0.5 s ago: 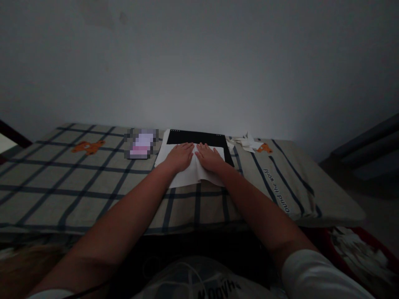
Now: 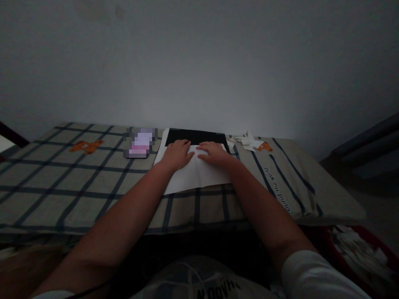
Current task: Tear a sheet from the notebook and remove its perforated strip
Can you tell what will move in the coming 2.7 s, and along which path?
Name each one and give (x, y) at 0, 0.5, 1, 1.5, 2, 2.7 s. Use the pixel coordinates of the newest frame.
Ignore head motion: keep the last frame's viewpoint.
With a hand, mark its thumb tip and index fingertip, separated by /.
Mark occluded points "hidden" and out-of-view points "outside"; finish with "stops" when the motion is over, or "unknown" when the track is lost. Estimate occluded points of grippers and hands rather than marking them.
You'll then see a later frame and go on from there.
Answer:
right hand: (198, 155)/(196, 148) (197, 148)/(196, 145) (196, 145)/(196, 146) (197, 145)/(196, 146) (200, 143)/(197, 140) (199, 153)/(197, 143)

